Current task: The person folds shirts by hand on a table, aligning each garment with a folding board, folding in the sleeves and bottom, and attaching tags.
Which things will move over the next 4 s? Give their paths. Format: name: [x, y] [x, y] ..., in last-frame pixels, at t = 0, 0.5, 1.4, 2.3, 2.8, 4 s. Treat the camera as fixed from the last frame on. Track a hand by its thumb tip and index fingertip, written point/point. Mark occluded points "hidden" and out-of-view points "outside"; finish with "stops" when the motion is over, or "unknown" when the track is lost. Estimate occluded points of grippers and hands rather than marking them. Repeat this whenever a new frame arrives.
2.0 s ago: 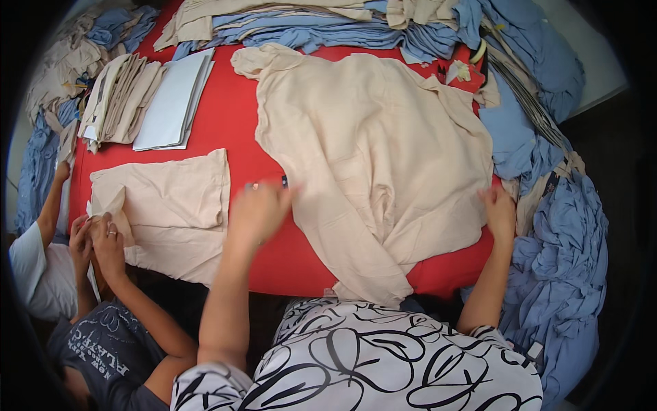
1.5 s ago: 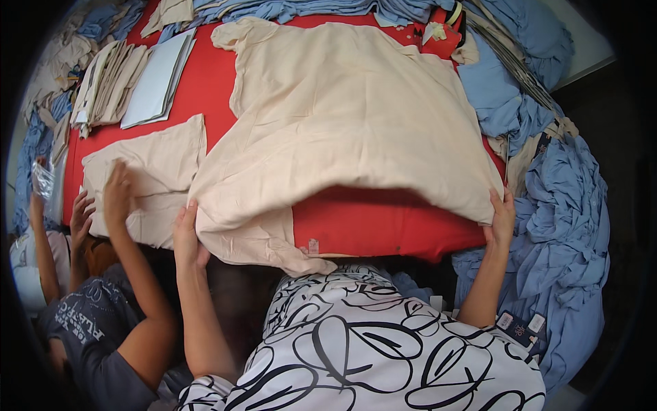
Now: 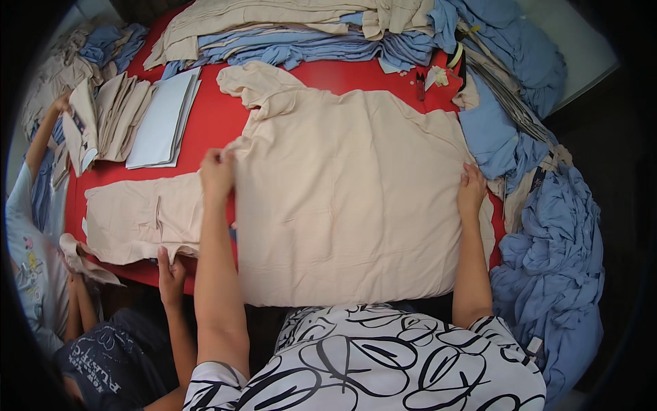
beige long-sleeved shirt: [349, 200] [349, 189] [320, 194] [306, 201] [306, 201] [340, 212]
grey cardboard folding board: hidden hidden [506, 83] [249, 222] [252, 223] [217, 211]
left hand: [231, 157]/[220, 155] [262, 117]/[250, 108] [220, 152]/[216, 149] [228, 268]/[221, 265] [223, 270]/[216, 266] [256, 230]/[255, 204]
right hand: [465, 176]/[466, 164] [443, 113]/[448, 103] [531, 97]/[532, 95] [288, 165]/[277, 157] [288, 167]/[279, 161] [330, 180]/[313, 172]

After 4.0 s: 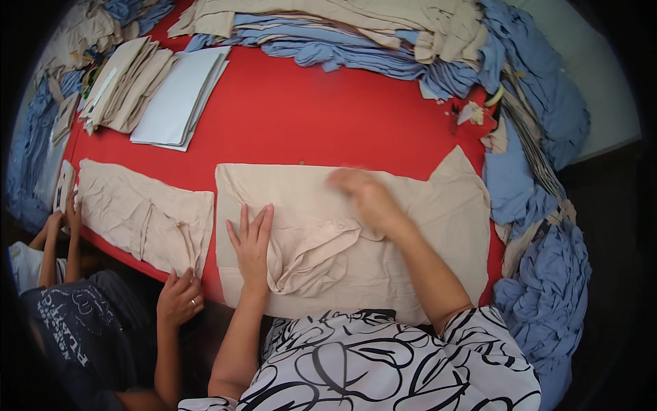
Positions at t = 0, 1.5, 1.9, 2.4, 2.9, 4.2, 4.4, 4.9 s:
beige long-sleeved shirt: [359, 236] [350, 260] [344, 261] [345, 263] [339, 259] [334, 230] [333, 230] [359, 238]
left hand: [264, 234]/[269, 207] [272, 251]/[276, 233] [281, 256]/[274, 226] [279, 257]/[266, 221] [256, 206]/[261, 226] [235, 262]/[221, 253] [214, 250]/[210, 246] [258, 198]/[241, 178]
right hand: [353, 198]/[336, 186] [343, 255]/[336, 235] [393, 281]/[390, 266] [366, 272]/[372, 256] [321, 221]/[319, 220] [313, 246]/[309, 216] [313, 249]/[311, 217] [324, 273]/[324, 252]

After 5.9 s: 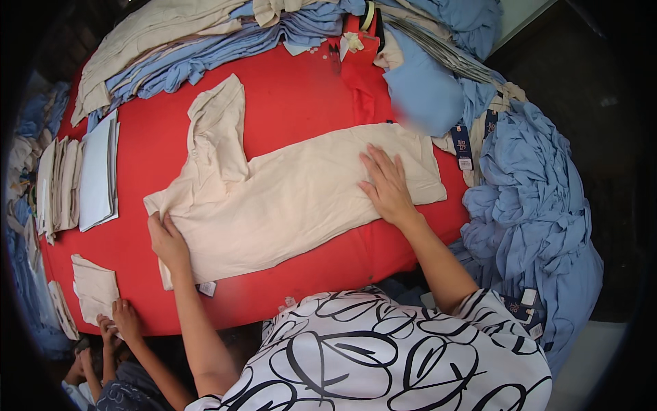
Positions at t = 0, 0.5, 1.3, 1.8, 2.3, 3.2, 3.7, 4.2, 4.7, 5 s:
beige long-sleeved shirt: [298, 200] [294, 198] [267, 204] [256, 209] [279, 202] [283, 204] [253, 213] [254, 213] [262, 211] [255, 210]
left hand: [164, 213]/[160, 213] [165, 214]/[162, 215] [175, 229]/[163, 207] [172, 224]/[160, 208] [158, 222]/[156, 211] [305, 216]/[295, 191] [269, 207]/[250, 179] [286, 185]/[293, 165] [342, 185]/[348, 177] [337, 184]/[341, 174]
right hand: [369, 180]/[374, 153] [419, 140]/[424, 137] [241, 99]/[239, 86] [278, 194]/[256, 199] [330, 204]/[314, 205] [371, 182]/[378, 155] [362, 182]/[364, 170] [369, 203]/[365, 190] [396, 216]/[405, 217] [358, 208]/[359, 198]

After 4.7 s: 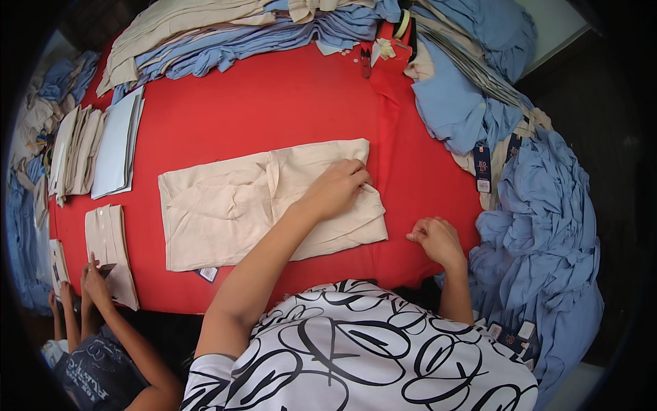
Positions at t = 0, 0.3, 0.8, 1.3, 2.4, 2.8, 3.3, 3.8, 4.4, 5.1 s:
beige long-sleeved shirt: [275, 206] [268, 204] [264, 204] [265, 207] [261, 203] [299, 189] [303, 187] [302, 192] [305, 192] [280, 214]
left hand: [359, 191]/[366, 184] [354, 190]/[360, 181] [360, 189]/[362, 175] [324, 217]/[316, 189] [231, 231]/[222, 238] [287, 235]/[276, 240] [259, 231]/[256, 232] [262, 232]/[255, 229] [263, 241]/[246, 233] [206, 154]/[211, 139]
right hand: [408, 231]/[417, 233] [372, 217]/[375, 207] [379, 203]/[380, 187] [372, 225]/[368, 207] [274, 167]/[281, 131] [279, 183]/[271, 156] [351, 232]/[356, 221] [340, 236]/[350, 237] [346, 244]/[368, 225] [346, 150]/[346, 143]

